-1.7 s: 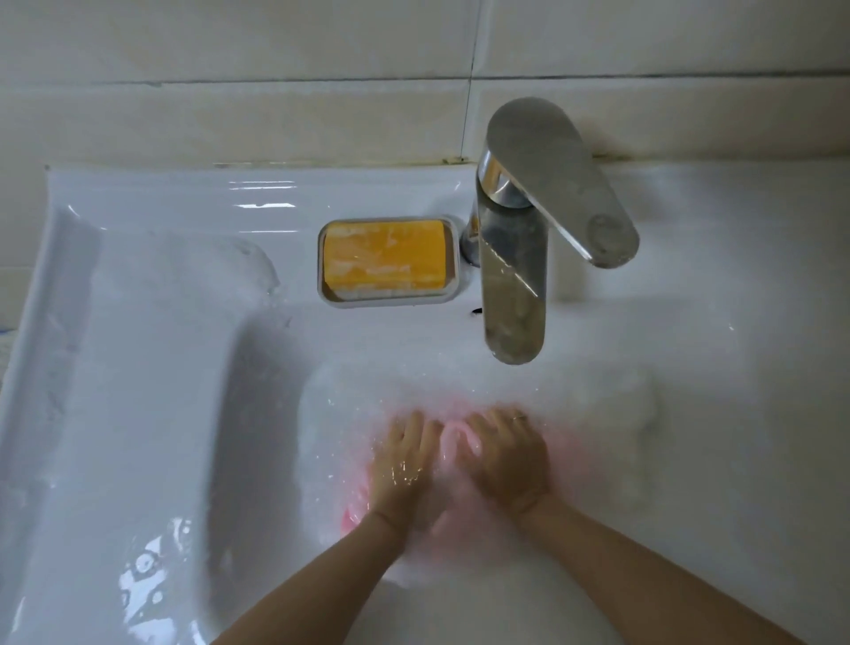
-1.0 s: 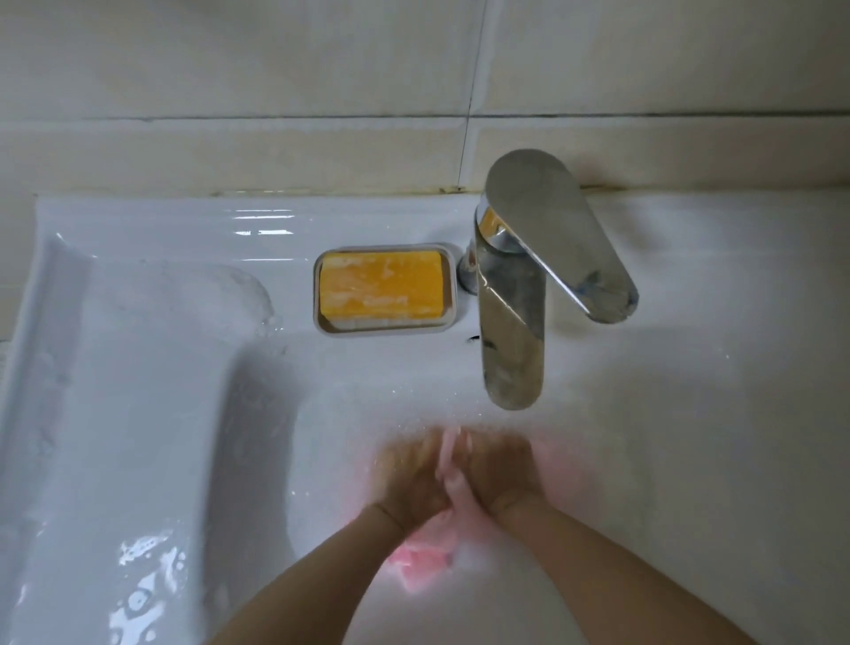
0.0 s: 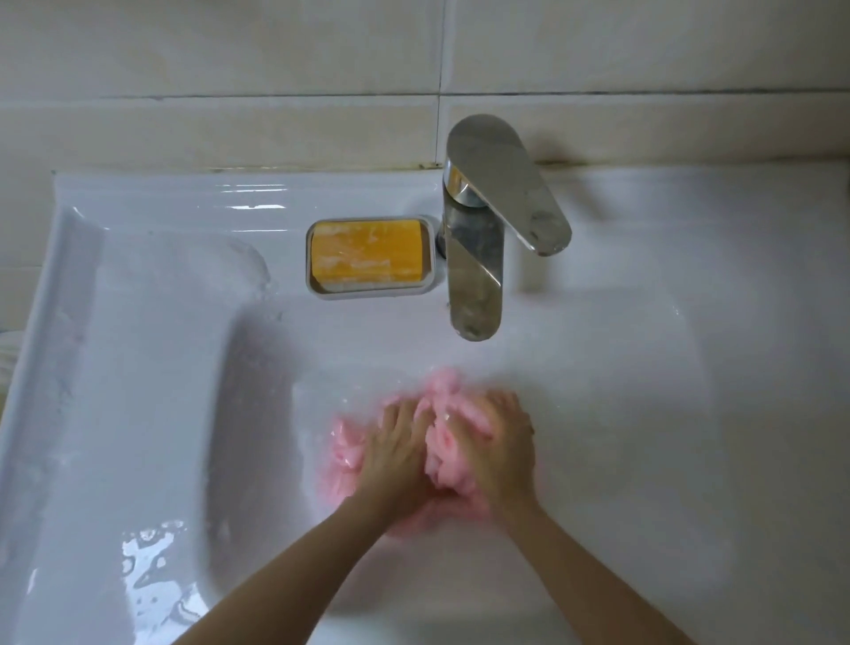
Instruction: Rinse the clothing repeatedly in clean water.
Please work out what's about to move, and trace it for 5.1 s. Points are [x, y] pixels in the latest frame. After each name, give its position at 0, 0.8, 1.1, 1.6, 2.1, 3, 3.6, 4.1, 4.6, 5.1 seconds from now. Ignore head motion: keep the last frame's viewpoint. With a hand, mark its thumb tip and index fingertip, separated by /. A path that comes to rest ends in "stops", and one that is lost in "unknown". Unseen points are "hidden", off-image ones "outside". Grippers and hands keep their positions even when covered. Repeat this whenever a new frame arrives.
pink garment: [432, 456] [419, 464] [421, 447] [437, 403] [450, 416] [427, 447] [424, 448] [419, 452] [321, 437] [335, 442]
left hand: [464, 476]/[437, 411] [417, 458]/[415, 445] [434, 452]/[401, 403] [369, 448]/[412, 426] [457, 462]/[421, 356] [427, 497]/[413, 422] [424, 453]/[405, 420] [411, 452]/[392, 427] [320, 479]/[269, 455] [314, 484]/[269, 468]
right hand: [444, 415]/[462, 417] [399, 448]/[413, 436] [414, 379]/[428, 383] [496, 436]/[484, 420] [504, 363]/[555, 340] [458, 407]/[458, 357] [430, 374]/[444, 369] [409, 409]/[423, 412] [476, 460]/[474, 465] [476, 418]/[477, 382]

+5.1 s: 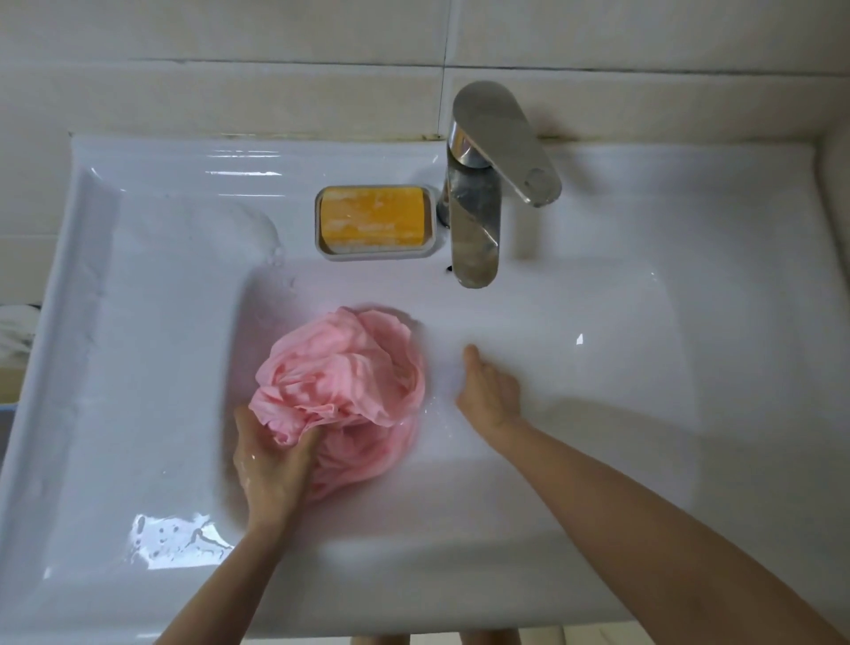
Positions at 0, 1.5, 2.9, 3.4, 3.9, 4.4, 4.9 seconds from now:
pink garment: [341, 392] [357, 476] [361, 478] [355, 476] [361, 482] [375, 473] [381, 465]
left hand: [324, 427]/[280, 416] [389, 487]/[397, 435] [367, 414]/[363, 434] [374, 449]/[355, 403] [400, 504]/[377, 477] [392, 472]/[377, 460] [392, 450]/[376, 461]
right hand: [470, 383]/[471, 350] [372, 422]/[370, 429] [367, 417]/[374, 429] [394, 428]/[390, 445] [335, 419]/[327, 403] [375, 413]/[385, 435] [389, 409]/[386, 433]

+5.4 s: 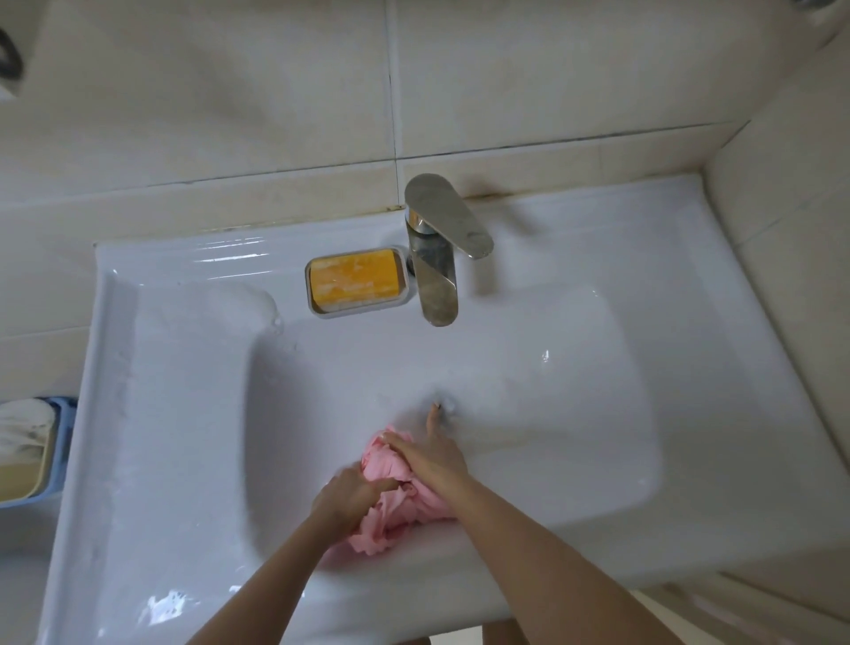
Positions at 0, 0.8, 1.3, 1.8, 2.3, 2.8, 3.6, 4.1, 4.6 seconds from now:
pink garment: [396, 492] [400, 483] [386, 491] [377, 470] [372, 479] [418, 454] [437, 424] [429, 443] [450, 410]
chrome faucet lever: [448, 215] [435, 194] stops
left hand: [397, 483]/[387, 483] [403, 484]/[373, 469] [381, 487]/[368, 497] [377, 450]/[362, 447] [361, 470]/[345, 460] [407, 455]/[412, 441] [437, 502]/[409, 436] [384, 411]/[361, 405] [468, 447]/[430, 384]
right hand: [383, 433]/[436, 403] [472, 235]/[448, 221] [422, 335]/[410, 344] [465, 390]/[455, 386] [448, 438]/[437, 403] [459, 486]/[448, 402] [440, 454]/[442, 409] [452, 383]/[460, 389] [459, 447]/[452, 375]

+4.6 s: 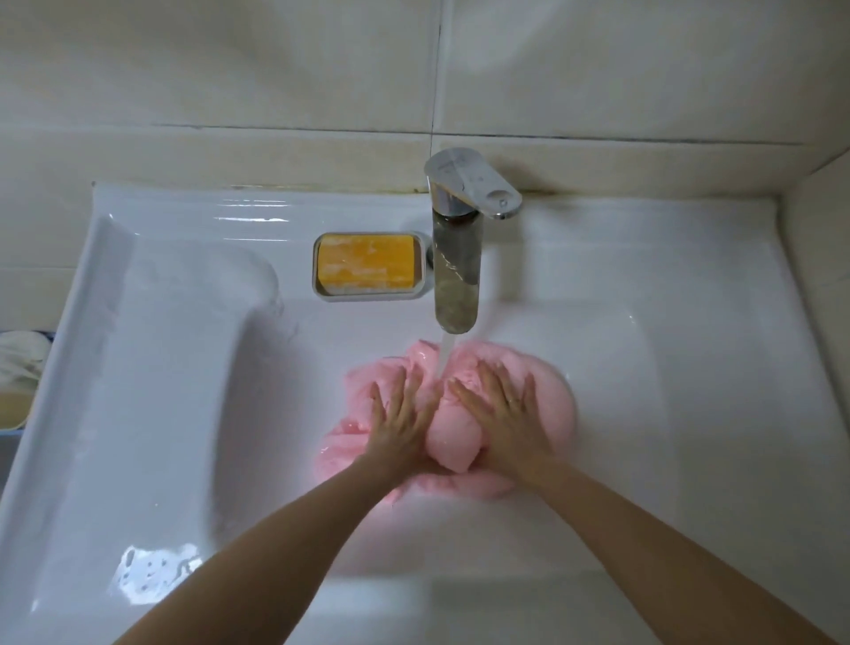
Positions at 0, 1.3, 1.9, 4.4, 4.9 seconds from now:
pink garment: [449, 419] [409, 430] [433, 430] [448, 452] [442, 428]
left hand: [462, 463]/[431, 386] [346, 390]/[336, 390] [411, 452]/[410, 418] [435, 477]/[416, 432] unknown
right hand: [452, 460]/[456, 381] [457, 364]/[465, 370] [426, 428]/[447, 410] [440, 464]/[450, 420] [431, 417]/[440, 408]

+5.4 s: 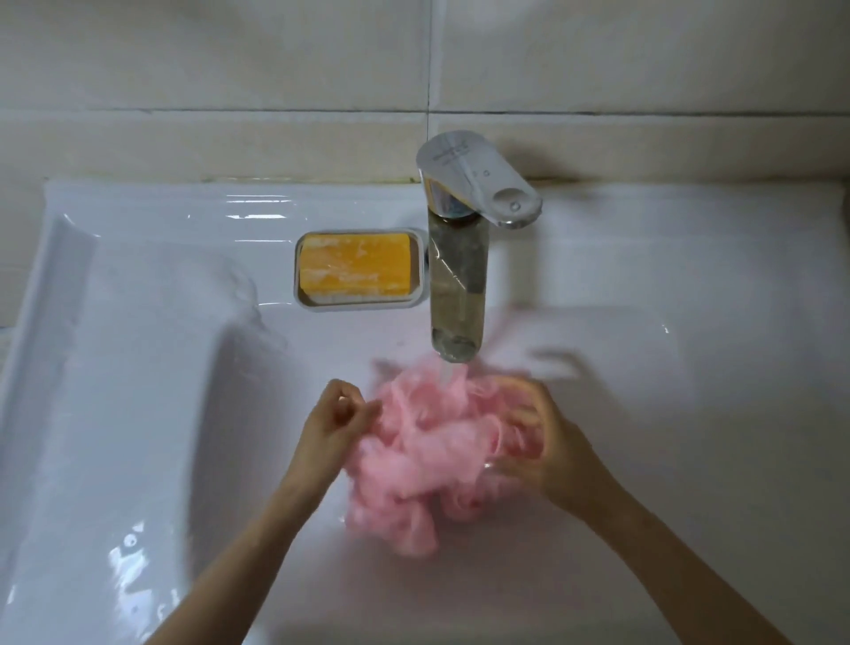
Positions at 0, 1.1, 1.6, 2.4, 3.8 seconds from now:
pink garment: [438, 450] [449, 436] [442, 439] [428, 487] [448, 458]
left hand: [390, 407]/[377, 400] [433, 396]/[431, 415] [370, 408]/[403, 405] [415, 444]/[413, 428] [443, 379]/[465, 398]
right hand: [472, 471]/[481, 398] [447, 388]/[441, 413] [491, 405]/[481, 407] [415, 416]/[432, 414] [463, 391]/[455, 393]

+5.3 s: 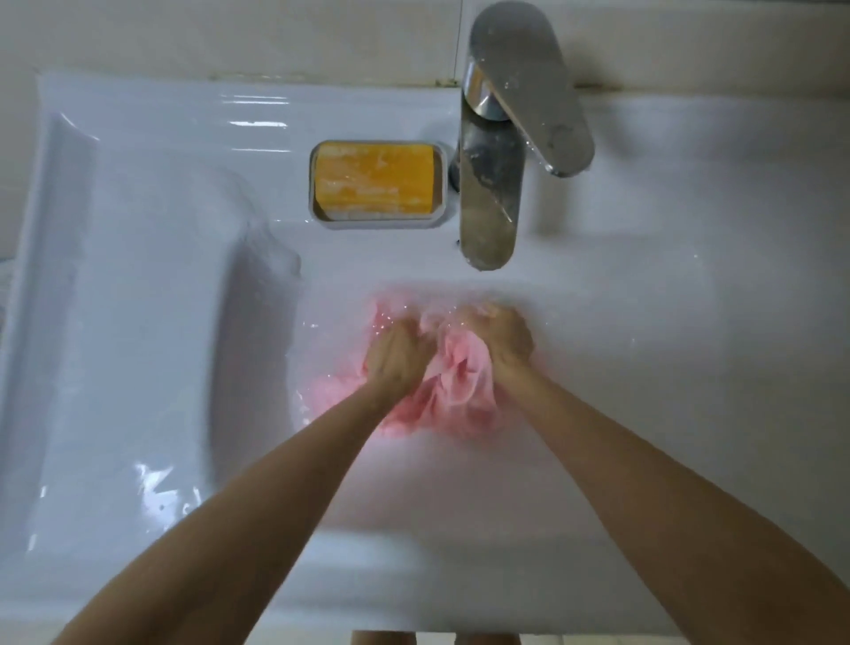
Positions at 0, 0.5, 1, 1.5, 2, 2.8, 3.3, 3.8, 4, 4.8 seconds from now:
pink garment: [428, 375] [441, 405] [431, 413] [439, 376] [440, 393] [456, 361] [462, 394] [458, 382] [451, 374] [447, 410]
left hand: [436, 329]/[432, 347] [464, 408]/[446, 369] [436, 361]/[433, 344] [406, 280]/[413, 287] [443, 413]/[421, 356] [440, 357]/[434, 302] [454, 426]/[436, 358] [430, 367]/[425, 345] [440, 350]/[438, 337] [465, 438]/[430, 369]
right hand: [461, 311]/[463, 314] [463, 390]/[475, 349] [468, 351]/[467, 364] [496, 291]/[490, 288] [434, 393]/[464, 366] [484, 357]/[508, 303] [438, 429]/[448, 342] [445, 355]/[470, 343] [458, 312]/[470, 336] [450, 412]/[444, 343]

